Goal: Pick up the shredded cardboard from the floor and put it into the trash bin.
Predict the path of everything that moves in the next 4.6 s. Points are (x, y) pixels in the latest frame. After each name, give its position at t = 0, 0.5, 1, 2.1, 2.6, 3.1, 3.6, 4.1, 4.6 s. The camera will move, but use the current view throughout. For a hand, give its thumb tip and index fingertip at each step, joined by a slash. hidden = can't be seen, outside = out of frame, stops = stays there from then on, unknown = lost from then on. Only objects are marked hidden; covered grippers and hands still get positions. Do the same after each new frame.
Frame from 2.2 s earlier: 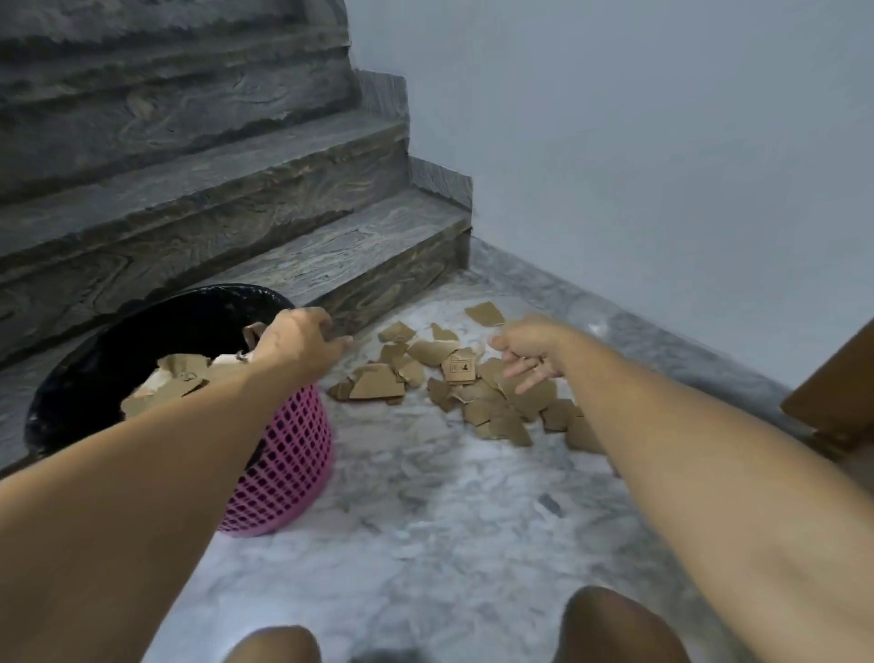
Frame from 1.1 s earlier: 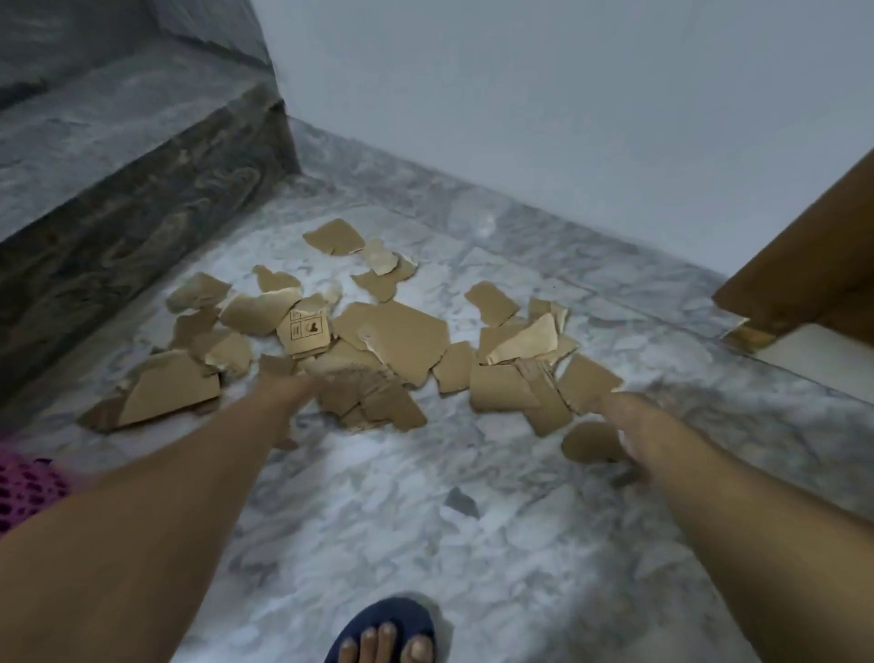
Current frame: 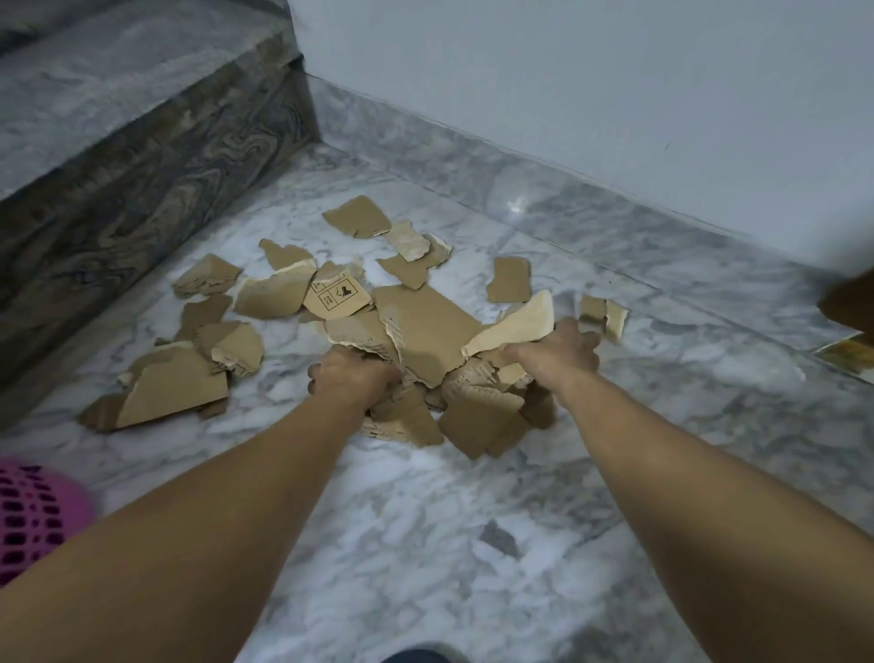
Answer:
bunch of cardboard scraps with a large brown piece: (403, 349) (399, 341) (391, 340) hidden hidden (405, 323) (397, 321) (169, 264) hidden
bunch of cardboard scraps with a pale pointed piece: (508, 355) (497, 354) (479, 354) (490, 354) (488, 357) (482, 352) (495, 348) (387, 282) outside
left hand: (409, 359)/(365, 362) (424, 393)/(396, 375) (422, 388)/(402, 363) unknown
right hand: (502, 347)/(555, 327) (490, 363)/(518, 328) (466, 365)/(500, 331) (495, 377)/(521, 332) (494, 383)/(516, 338) (480, 342)/(557, 319) (490, 342)/(562, 313) (360, 264)/(466, 203) unknown

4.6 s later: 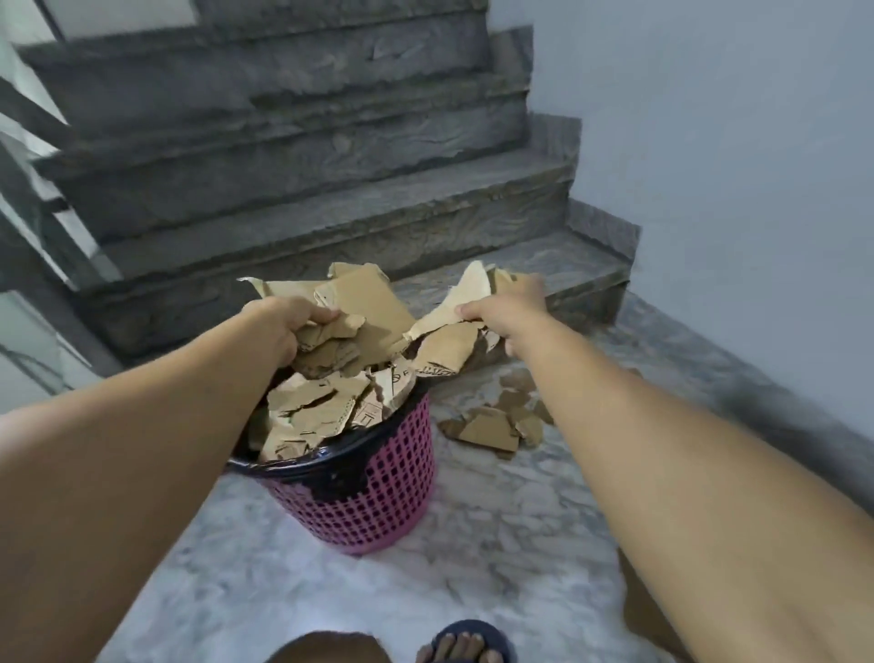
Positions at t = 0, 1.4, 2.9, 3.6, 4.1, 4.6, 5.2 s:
bunch of brown cardboard scraps: (488, 429) (488, 429) (488, 429) (488, 429) (514, 421) (505, 432) (526, 439)
bunch of cardboard scraps with a printed label: (606, 421) (606, 421) (606, 421) (606, 421) (606, 421) (587, 420) (579, 412)
left hand: (346, 323)/(327, 330) (546, 423)/(525, 405) (666, 576)/(682, 560) (582, 483)/(581, 462) (533, 420)/(519, 400) (523, 432)/(466, 409) (540, 439)/(514, 426)
right hand: (456, 312)/(511, 288) (643, 454)/(644, 452) (810, 539)/(809, 534) (659, 463)/(654, 436) (638, 405)/(667, 392) (590, 424)/(633, 404) (564, 429)/(577, 419)

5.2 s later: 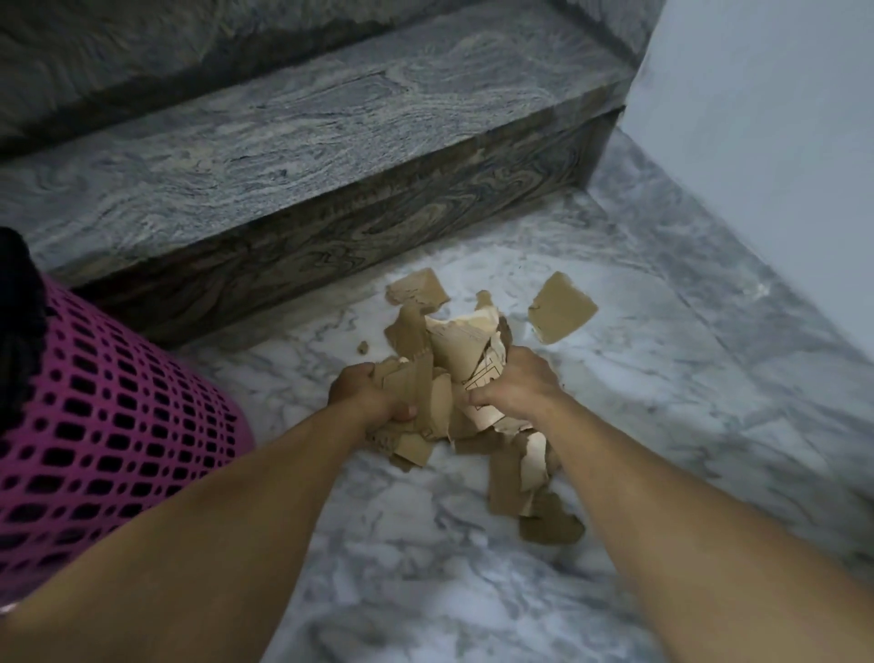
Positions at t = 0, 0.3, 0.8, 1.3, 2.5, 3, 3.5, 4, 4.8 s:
bunch of brown cardboard scraps: (410, 399) (405, 422) (267, 340) outside outside hidden hidden hidden hidden
bunch of cardboard scraps with a printed label: (485, 376) (506, 413) (476, 365) outside outside hidden hidden hidden hidden
small bunch of brown and pale cardboard scraps: hidden (527, 488) (527, 488) (527, 488) (527, 488) (527, 488) (527, 488) (533, 464) (516, 464)
left hand: (420, 413)/(391, 381) (405, 435)/(381, 396) (256, 358)/(219, 276) outside outside (53, 300)/(84, 261) (436, 465)/(424, 412) (401, 469)/(406, 447) (417, 445)/(422, 444)
right hand: (460, 397)/(490, 371) (497, 425)/(506, 397) (446, 373)/(479, 314) outside outside (342, 333)/(328, 328) (590, 466)/(588, 434) (497, 488)/(565, 413) (499, 491)/(532, 420)

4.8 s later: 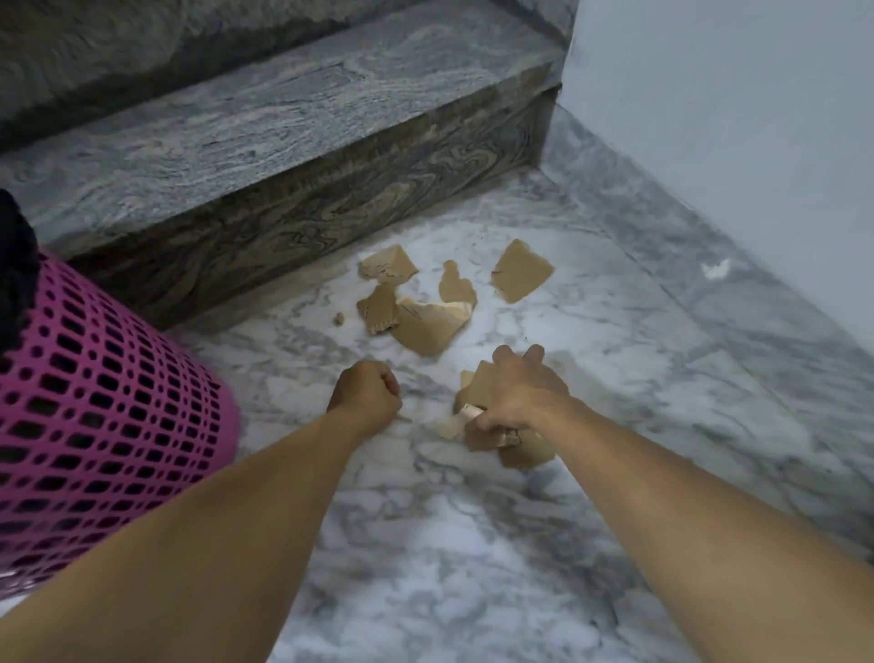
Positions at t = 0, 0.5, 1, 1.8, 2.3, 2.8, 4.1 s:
small bunch of flat brown cardboard scraps: (421, 323) (421, 323) (426, 315) (408, 324) (399, 341) (403, 319) (415, 352)
small bunch of brown and pale cardboard scraps: (486, 410) (475, 391) (510, 271) (465, 272) (434, 295) (473, 276) (518, 441)
left hand: (394, 399)/(398, 397) (379, 326)/(384, 326) (468, 324)/(385, 291) (401, 323)/(379, 278) (380, 332)/(354, 301) (383, 311)/(376, 305) (391, 339)/(379, 328)
right hand: (470, 431)/(499, 369) (473, 402)/(483, 348) (497, 270)/(531, 248) (460, 272)/(475, 255) (420, 308)/(439, 286) (459, 290)/(478, 268) (518, 455)/(504, 417)

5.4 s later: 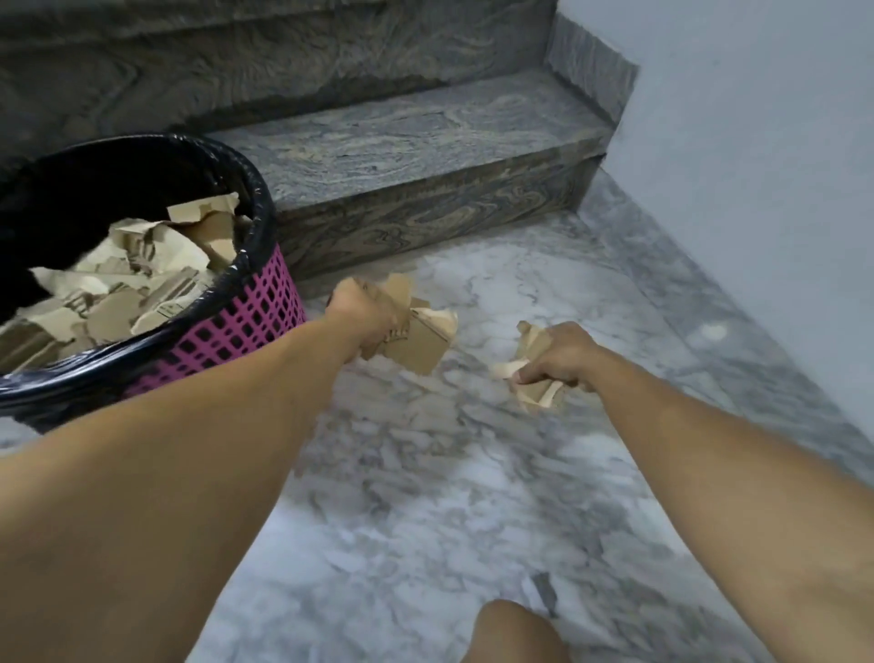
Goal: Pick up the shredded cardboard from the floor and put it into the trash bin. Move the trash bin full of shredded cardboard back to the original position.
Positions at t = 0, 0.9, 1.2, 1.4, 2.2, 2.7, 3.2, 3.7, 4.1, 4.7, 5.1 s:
pink trash bin with black liner: (150, 280) (150, 280) (150, 280) (150, 280) (150, 280) (150, 280) (150, 280) (145, 309) (128, 286) (122, 277) (127, 292)
small bunch of flat brown cardboard scraps: (412, 328) (3, 241) (71, 283) (94, 287) hidden hidden hidden hidden hidden hidden hidden
small bunch of brown and pale cardboard scraps: (534, 369) (153, 195) (165, 254) (164, 272) hidden hidden hidden hidden hidden hidden hidden
left hand: (394, 316)/(384, 297) outside (22, 280)/outside (96, 309)/(72, 290) (159, 360)/(119, 296) (155, 357)/(115, 298) (91, 312)/(6, 227) outside outside outside outside
right hand: (511, 383)/(533, 365) (124, 214)/(145, 154) (150, 254)/(183, 196) (155, 308)/(187, 248) (179, 323)/(186, 278) (181, 321)/(172, 272) (185, 238)/(182, 220) (244, 259)/(256, 166) (246, 248)/(250, 157) (254, 238)/(271, 220) (256, 271)/(292, 283)

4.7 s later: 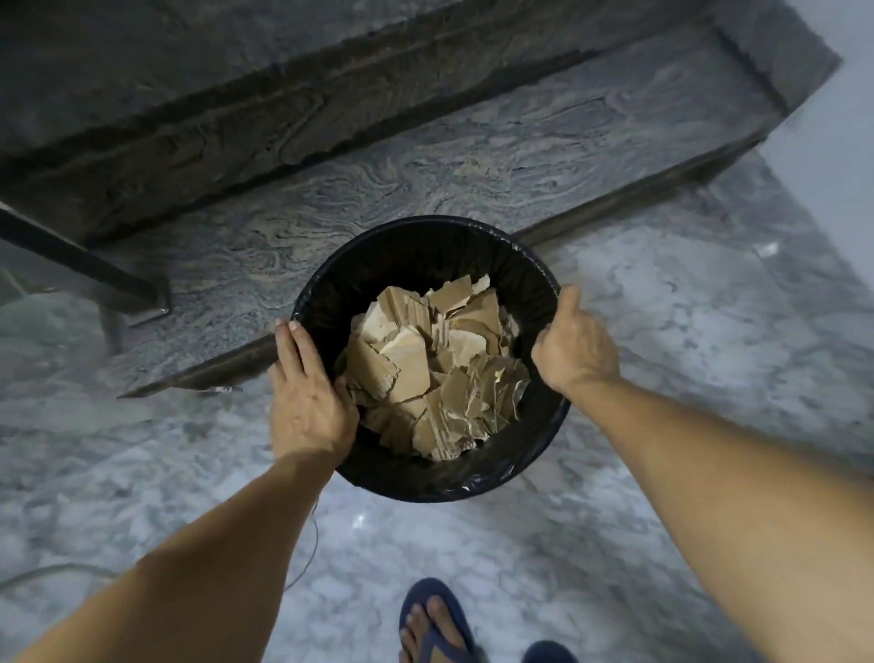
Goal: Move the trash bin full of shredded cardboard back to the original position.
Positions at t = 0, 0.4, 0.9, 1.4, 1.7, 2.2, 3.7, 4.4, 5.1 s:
pink trash bin with black liner: (432, 358) (435, 368) (558, 422) outside hidden hidden hidden hidden hidden
left hand: (337, 379)/(291, 326) (331, 365)/(291, 333) (423, 342)/(405, 328) outside unknown
right hand: (552, 328)/(561, 310) (562, 359)/(584, 362) (811, 480)/(814, 511) unknown

